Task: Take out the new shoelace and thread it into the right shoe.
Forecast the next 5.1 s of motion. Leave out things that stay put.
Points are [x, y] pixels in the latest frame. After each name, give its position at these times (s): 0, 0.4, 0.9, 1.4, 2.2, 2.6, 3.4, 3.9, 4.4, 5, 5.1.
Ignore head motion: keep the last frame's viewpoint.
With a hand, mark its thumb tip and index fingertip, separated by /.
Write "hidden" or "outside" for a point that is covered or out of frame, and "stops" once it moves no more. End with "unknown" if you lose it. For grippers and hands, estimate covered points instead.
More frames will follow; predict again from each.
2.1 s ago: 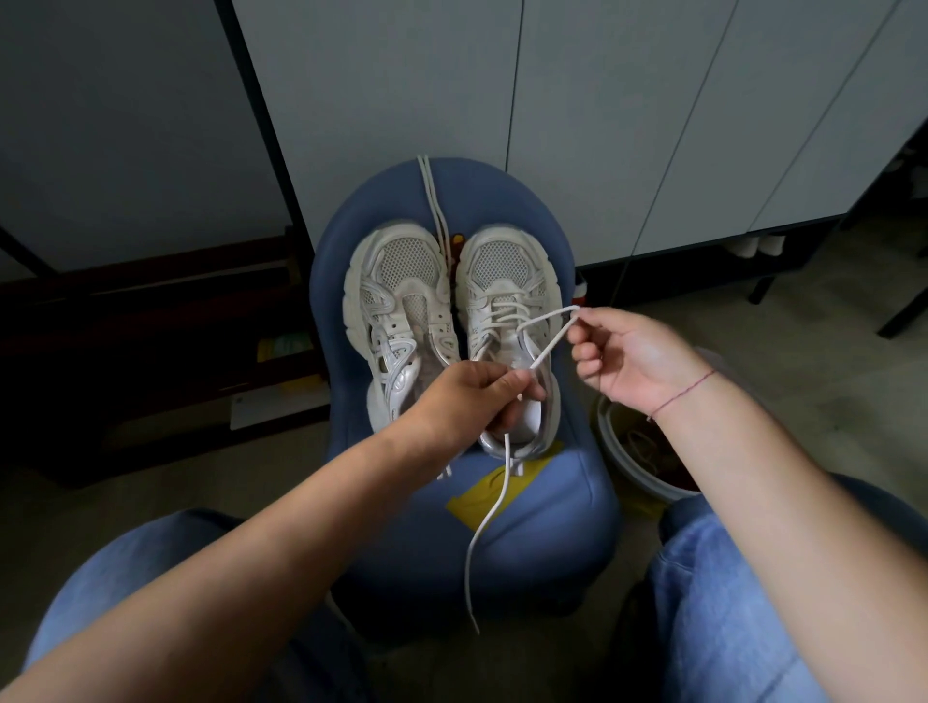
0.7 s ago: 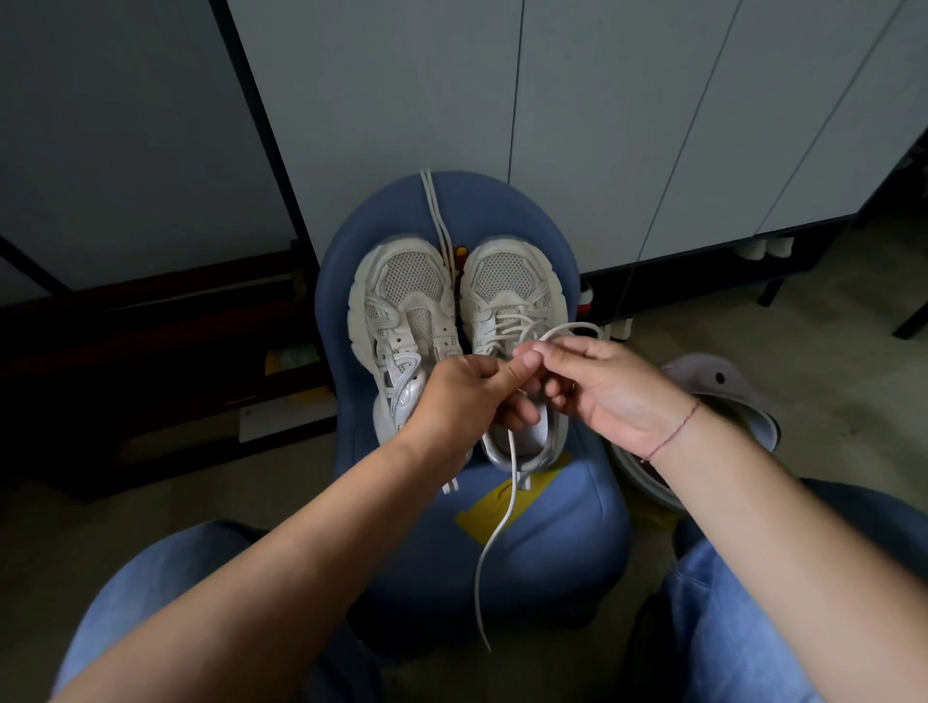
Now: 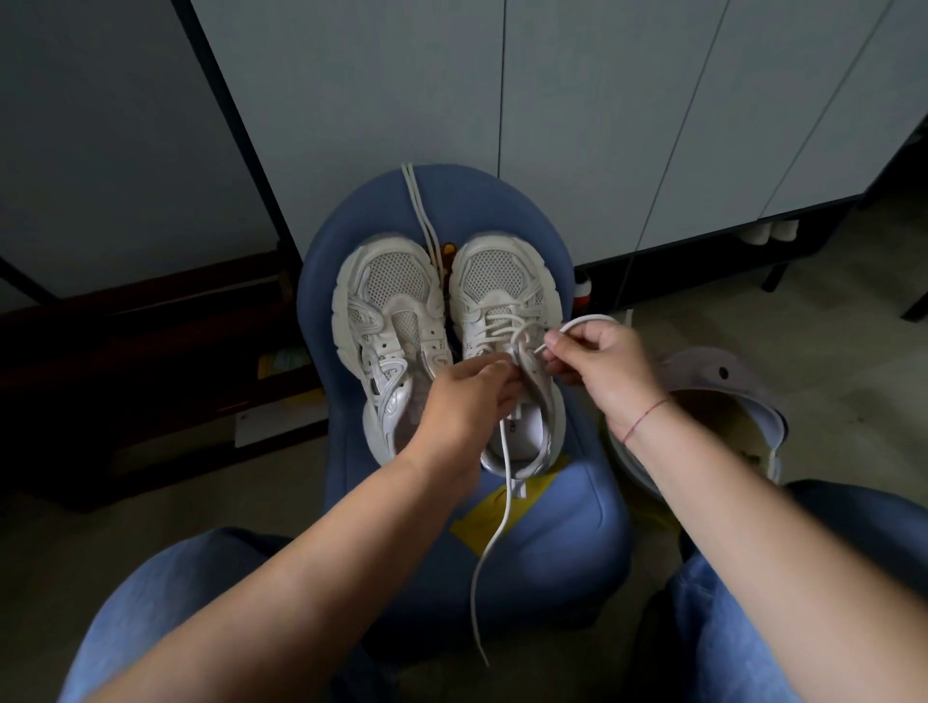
white shoelace: [516, 342] [515, 344] [517, 343] [517, 346] [520, 346] [521, 359] [525, 368] [517, 366] [502, 367] [515, 370] [515, 368]
left hand: [504, 361]/[531, 365] [514, 361]/[534, 361] [522, 366]/[540, 364] [530, 377]/[538, 378] [535, 386]/[548, 401] [573, 480]/[577, 494] [552, 516]/[567, 544] [525, 463]/[541, 489] [495, 409]/[503, 442] [503, 406]/[520, 428] [504, 409]/[524, 427]
right hand: [547, 333]/[545, 347] [526, 342]/[529, 350] [530, 344]/[533, 345] [531, 364]/[538, 348] [528, 363]/[534, 348] [526, 365]/[534, 354] [526, 366]/[533, 351] [539, 366]/[549, 366] [490, 409]/[477, 404] [509, 384]/[494, 390] [522, 364]/[509, 373]

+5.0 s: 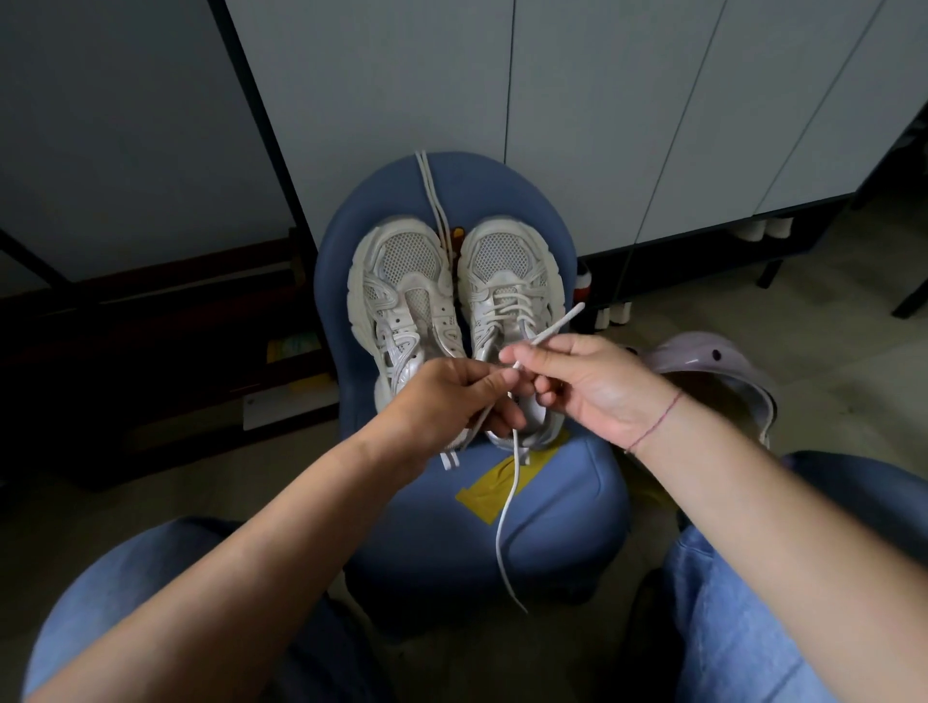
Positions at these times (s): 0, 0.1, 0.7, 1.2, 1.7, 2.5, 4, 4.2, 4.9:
white shoelace: [522, 339] [522, 338] [508, 302] [508, 308] [510, 307] [510, 310] [503, 343] [502, 340] [495, 354]
left hand: [511, 372]/[526, 393] [512, 375]/[530, 392] [456, 314]/[453, 307] [472, 333]/[461, 316] [469, 335]/[463, 322] [478, 340]/[469, 326] [492, 336]/[481, 342] stops
right hand: [517, 351]/[502, 357] [528, 335]/[517, 343] [481, 367]/[468, 363] [491, 365]/[471, 341] [495, 363]/[475, 341] [492, 365]/[473, 343] [544, 434]/[535, 443] [516, 386]/[509, 395] [520, 444]/[520, 464]

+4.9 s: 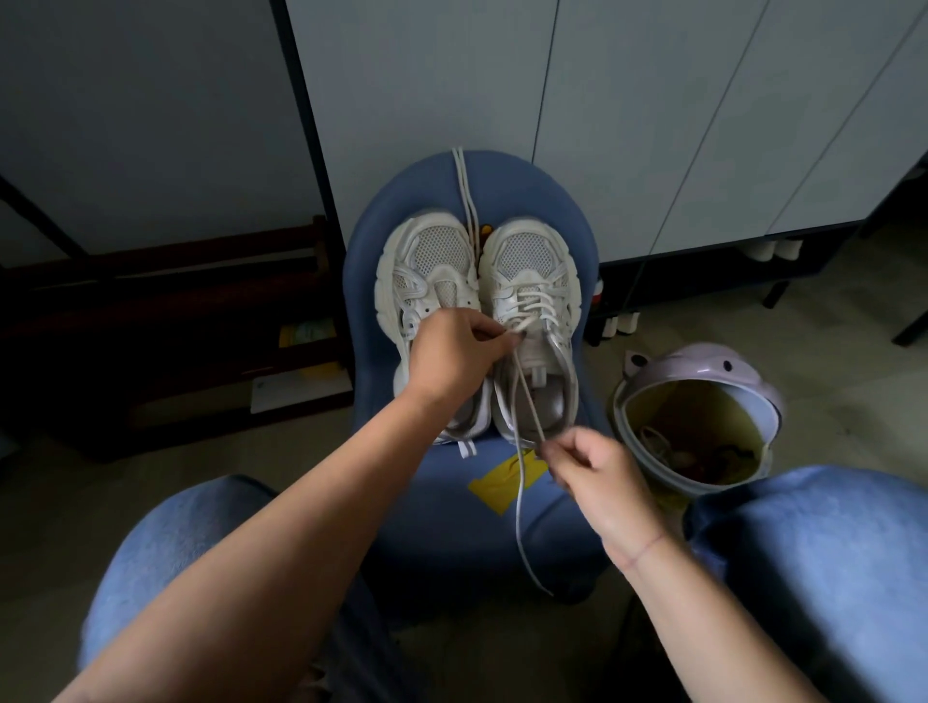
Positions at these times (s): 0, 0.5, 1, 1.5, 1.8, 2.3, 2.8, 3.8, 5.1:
white shoelace: [519, 348] [521, 343] [516, 349] [518, 351] [514, 353] [520, 350] [538, 321] [539, 305] [539, 322]
left hand: [517, 330]/[506, 332] [513, 327]/[503, 329] [512, 329]/[505, 331] [533, 358]/[507, 376] [500, 369]/[494, 384] [491, 367]/[484, 378] [554, 345]/[568, 355] [555, 320]/[559, 332] [541, 341]/[566, 344]
right hand: [538, 437]/[538, 456] [518, 390]/[519, 377] [526, 398]/[522, 411] [506, 433]/[503, 454] [527, 431]/[522, 449] [535, 420]/[525, 426] [599, 279]/[584, 273] [565, 304]/[556, 309] [558, 334]/[563, 330]

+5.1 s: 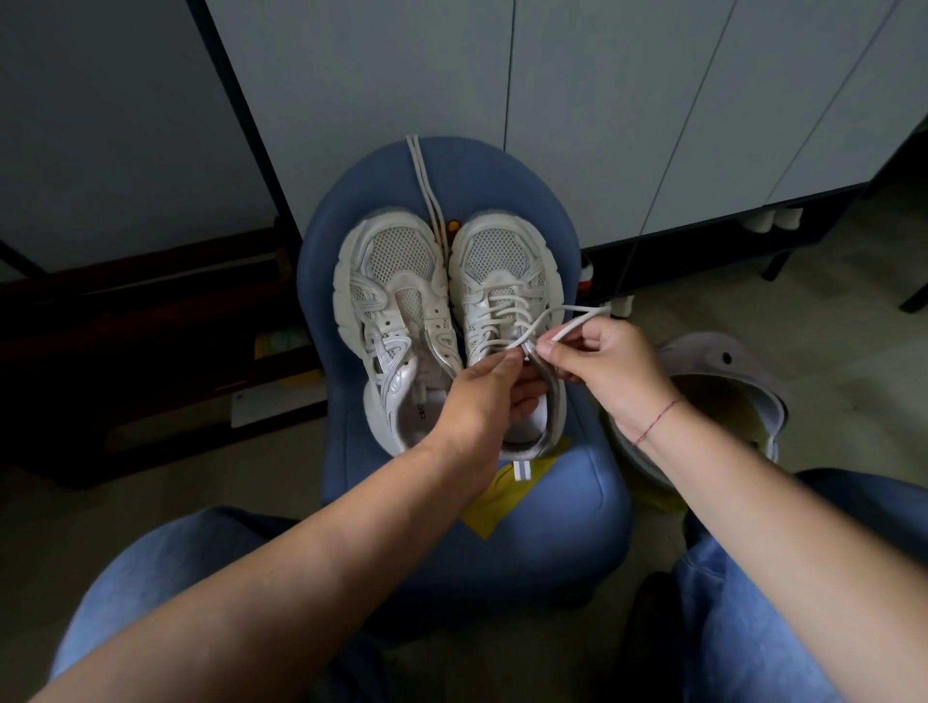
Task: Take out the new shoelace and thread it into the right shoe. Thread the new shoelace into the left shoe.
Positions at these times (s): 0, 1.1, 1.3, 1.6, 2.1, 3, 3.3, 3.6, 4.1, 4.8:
white shoelace: [515, 330] [517, 338] [518, 345] [515, 345] [515, 348] [511, 344] [509, 344] stops
white shoelace: [429, 193] [429, 193] [429, 193] [429, 193] [429, 193] [429, 193] [429, 193] [429, 193] [429, 193] [423, 172]
left hand: [517, 352]/[544, 355] [522, 381]/[539, 389] [548, 476]/[561, 489] [527, 390]/[550, 401] [558, 415]/[560, 435] [551, 445]/[561, 459] [541, 452]/[551, 466] [495, 359]/[507, 376] [393, 278]/[359, 300] [385, 286]/[361, 301]
right hand: [536, 342]/[541, 338] [536, 362]/[548, 347] [536, 362]/[550, 346] [530, 364]/[544, 347] [529, 364]/[543, 349] [526, 362]/[543, 347] [525, 363]/[542, 348] [525, 362]/[541, 347] [524, 316]/[530, 313] [422, 178]/[428, 188]

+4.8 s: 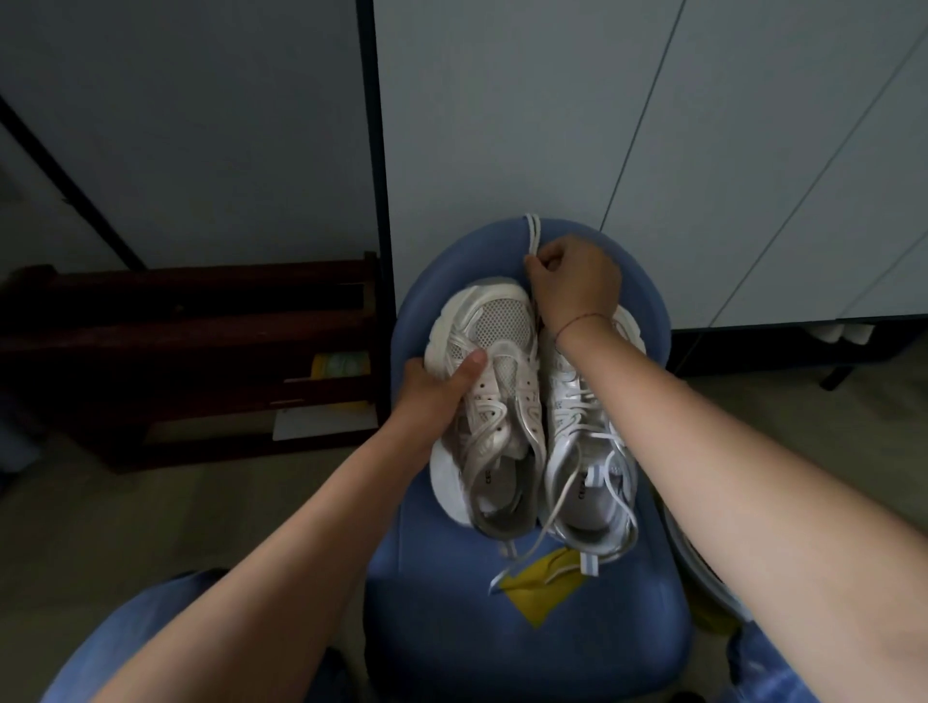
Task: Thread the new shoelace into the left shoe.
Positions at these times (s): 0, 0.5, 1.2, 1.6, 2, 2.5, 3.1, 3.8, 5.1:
white shoelace: [534, 246] [621, 329] [626, 382] [681, 579] [623, 651] [611, 646] [604, 636] [603, 637] [610, 657]
left hand: [478, 346]/[444, 352] [535, 336]/[495, 299] [535, 377]/[568, 402] [605, 433]/[609, 474] [543, 414]/[540, 460] [502, 351]/[517, 373] [507, 364]/[522, 376] [508, 372]/[525, 376] [509, 366]/[531, 373]
right hand: [531, 252]/[534, 261] [605, 295]/[599, 298] [602, 463]/[574, 489] [599, 463]/[574, 509] [704, 407]/[677, 371] [583, 341]/[564, 339] [545, 351]/[539, 351] [535, 349]/[538, 349] [534, 361]/[529, 352]

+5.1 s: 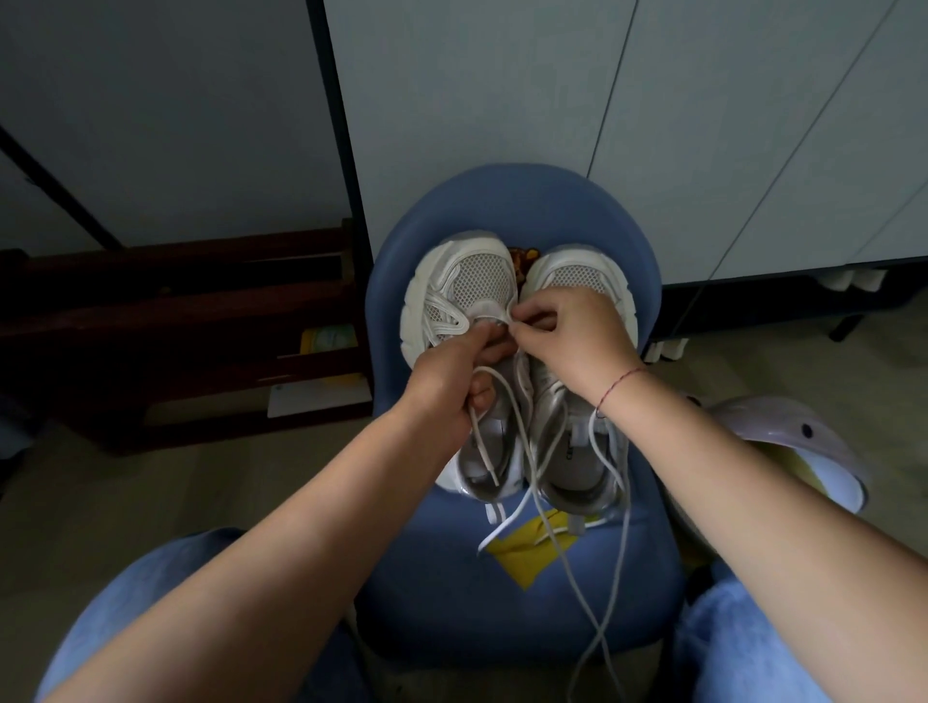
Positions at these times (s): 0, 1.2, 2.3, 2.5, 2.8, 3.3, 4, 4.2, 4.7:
white shoelace: [593, 616] [607, 608] [611, 565] [592, 538] [572, 515] [540, 492] [518, 505] [527, 524] [528, 528]
left hand: [487, 327]/[509, 333] [486, 412]/[487, 437] [516, 460]/[497, 483] [509, 486]/[491, 502] [500, 340]/[495, 363] [515, 362]/[508, 377] [520, 543]/[514, 557] [530, 578]/[523, 596] [540, 564]/[526, 593]

